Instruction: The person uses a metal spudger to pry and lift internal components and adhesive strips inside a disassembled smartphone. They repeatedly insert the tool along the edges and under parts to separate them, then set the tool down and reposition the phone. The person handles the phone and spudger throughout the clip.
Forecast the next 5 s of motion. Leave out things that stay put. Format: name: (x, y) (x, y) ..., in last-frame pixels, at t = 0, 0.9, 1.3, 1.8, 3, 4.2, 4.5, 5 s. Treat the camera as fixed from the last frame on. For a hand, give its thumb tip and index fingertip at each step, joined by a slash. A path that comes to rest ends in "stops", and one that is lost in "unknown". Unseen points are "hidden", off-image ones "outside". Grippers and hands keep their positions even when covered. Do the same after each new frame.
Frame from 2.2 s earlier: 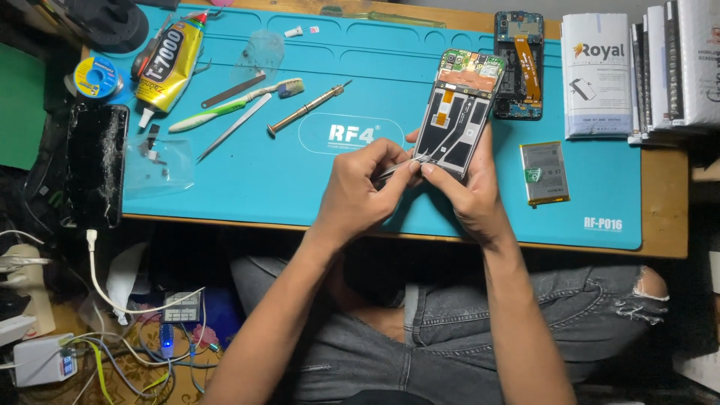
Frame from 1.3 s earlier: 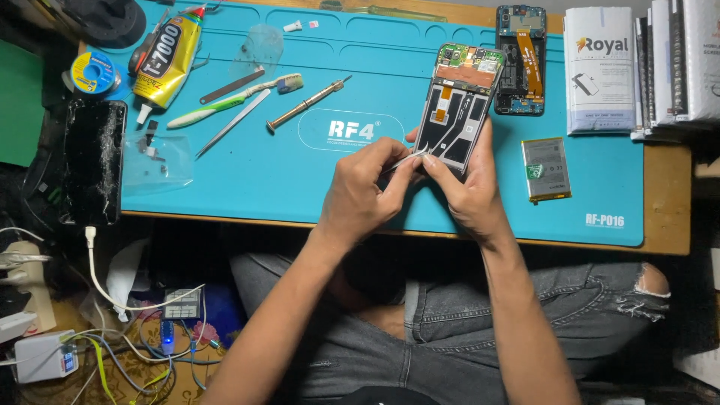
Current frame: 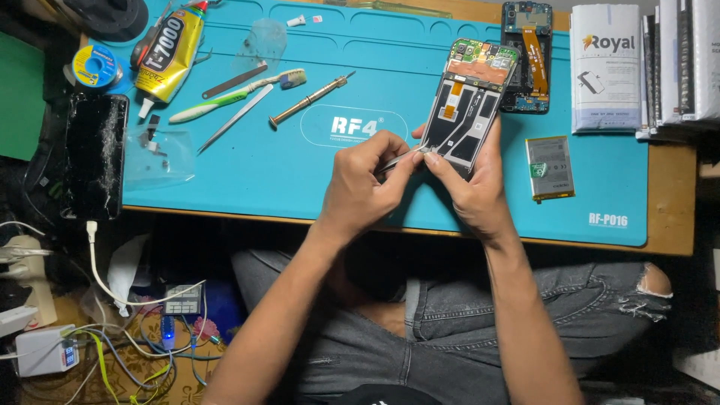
opened smartphone with cracked screen: (467, 109) (462, 110) (468, 109) (467, 110) (464, 112) (462, 122) stops
curved metal tweezers: (398, 160) (400, 161) (390, 160) (400, 161) (309, 149) stops
left hand: (415, 154)/(406, 164) (416, 156)/(410, 164) (412, 147)/(404, 162) (417, 156)/(408, 166) (444, 159)/(442, 148) (433, 150)/(431, 154) (432, 151)/(430, 152) (438, 164)/(432, 150)
right hand: (433, 152)/(464, 105) (431, 153)/(452, 113) (439, 152)/(464, 107) (431, 153)/(456, 110) (489, 130)/(475, 94) (489, 130)/(446, 117) (492, 130)/(450, 114) (490, 132)/(443, 116)

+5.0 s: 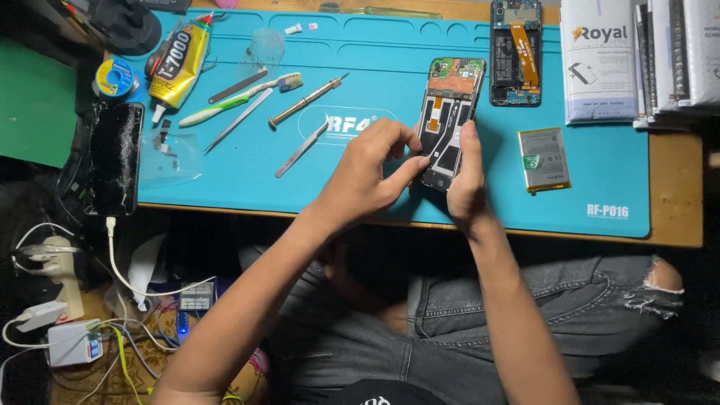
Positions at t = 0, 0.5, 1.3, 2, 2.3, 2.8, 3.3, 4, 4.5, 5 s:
opened smartphone with cracked screen: (449, 123) (449, 122) (454, 125) (450, 124) (448, 124) (451, 125) (440, 128) (436, 124) (432, 128) (434, 130)
black adhesive strip: (429, 144) (429, 144) (433, 147) (431, 145) (431, 146) (431, 148) (423, 150) (417, 136) (411, 128) (411, 144)
left hand: (424, 162)/(417, 148) (419, 151)/(415, 150) (416, 149)/(423, 142) (423, 150)/(418, 151) (408, 137)/(418, 140) (420, 154)/(428, 144) (423, 157)/(415, 153) (413, 133)/(406, 138) (404, 125)/(400, 127) (406, 149)/(403, 139)
right hand: (472, 130)/(430, 117) (472, 130)/(435, 121) (483, 126)/(439, 118) (478, 127)/(440, 121) (475, 127)/(439, 120) (467, 128)/(444, 110) (474, 128)/(437, 119) (467, 124)/(434, 115) stops

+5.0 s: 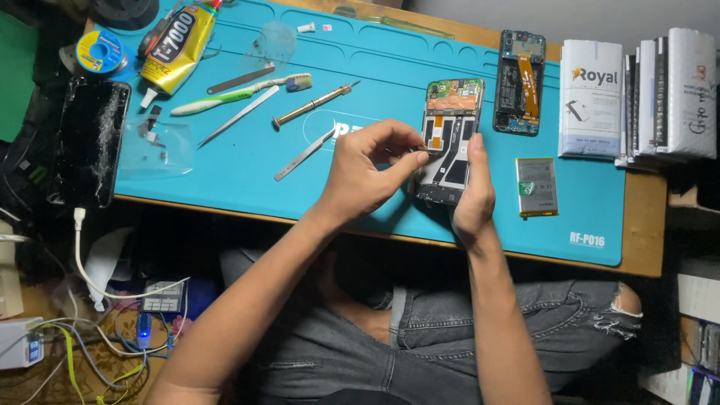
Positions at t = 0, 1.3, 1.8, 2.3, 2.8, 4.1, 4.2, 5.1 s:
black adhesive strip: (429, 152) (426, 142) (343, 82) (317, 139) (333, 162) hidden hidden hidden
left hand: (422, 157)/(422, 146) (417, 141)/(415, 137) (339, 75)/(333, 69) (311, 134)/(308, 133) (325, 155)/(318, 145) (149, 121)/(152, 114) (205, 136)/(206, 130) (453, 160)/(460, 146)
right hand: (482, 143)/(443, 126) (463, 139)/(430, 133) (491, 142)/(440, 122) (492, 142)/(445, 118) (490, 140)/(441, 117) (481, 148)/(439, 110) (477, 148)/(440, 109) (490, 141)/(470, 120)

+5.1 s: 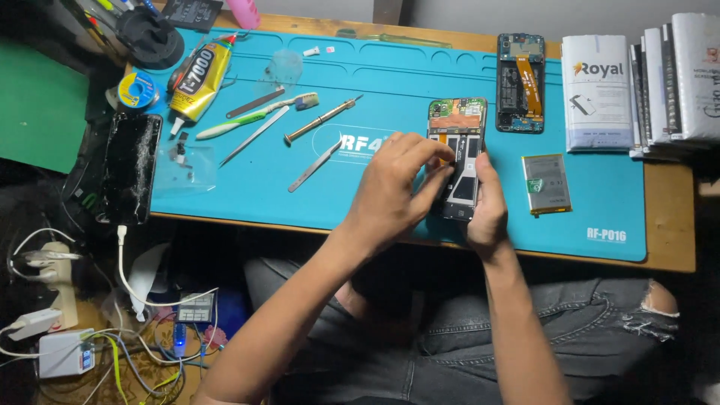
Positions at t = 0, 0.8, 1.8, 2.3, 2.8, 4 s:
opened smartphone with cracked screen: (456, 159) (446, 154) stops
curved metal tweezers: (315, 165) (410, 168) (415, 171) (412, 171) (413, 172) (332, 121)
left hand: (448, 171)/(453, 157) (423, 171)/(418, 167) (425, 173)/(418, 177) (423, 173)/(417, 176) (426, 173)/(418, 176) (343, 120)/(339, 126)
right hand: (487, 151)/(468, 131) (452, 172)/(463, 121) (441, 169)/(454, 122) (450, 164)/(452, 122) (448, 168)/(454, 117) (433, 174)/(442, 121)

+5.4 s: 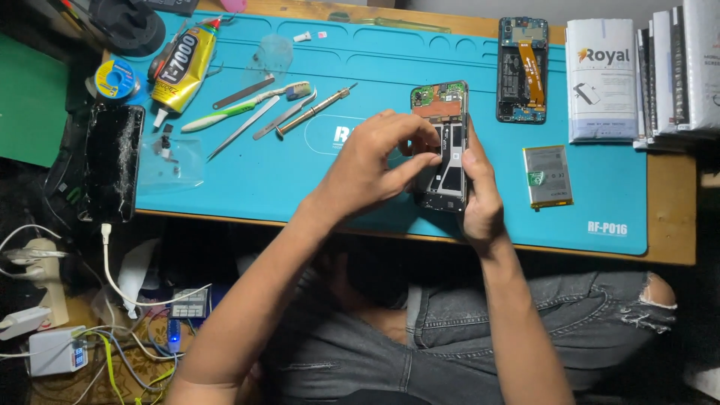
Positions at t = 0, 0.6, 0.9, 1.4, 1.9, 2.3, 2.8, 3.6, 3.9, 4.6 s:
curved metal tweezers: (285, 117) (285, 117) (285, 117) (285, 117) (294, 107) (377, 140) (408, 168) (406, 168) (404, 168) (262, 121)
left hand: (437, 160)/(437, 143) (431, 141)/(429, 138) (427, 158)/(431, 148) (249, 122)/(249, 110) (294, 116)/(289, 112) (375, 147)/(380, 136) (419, 171)/(411, 175) (417, 169)/(410, 175) (415, 167)/(409, 175) (277, 115)/(272, 108)
right hand: (468, 150)/(456, 100) (471, 154)/(466, 100) (471, 160)/(466, 101) (472, 145)/(462, 89) (471, 149)/(459, 92) (475, 147)/(468, 93) (434, 170)/(465, 105) (434, 165)/(463, 106) (429, 165)/(459, 107) (442, 157)/(461, 92)

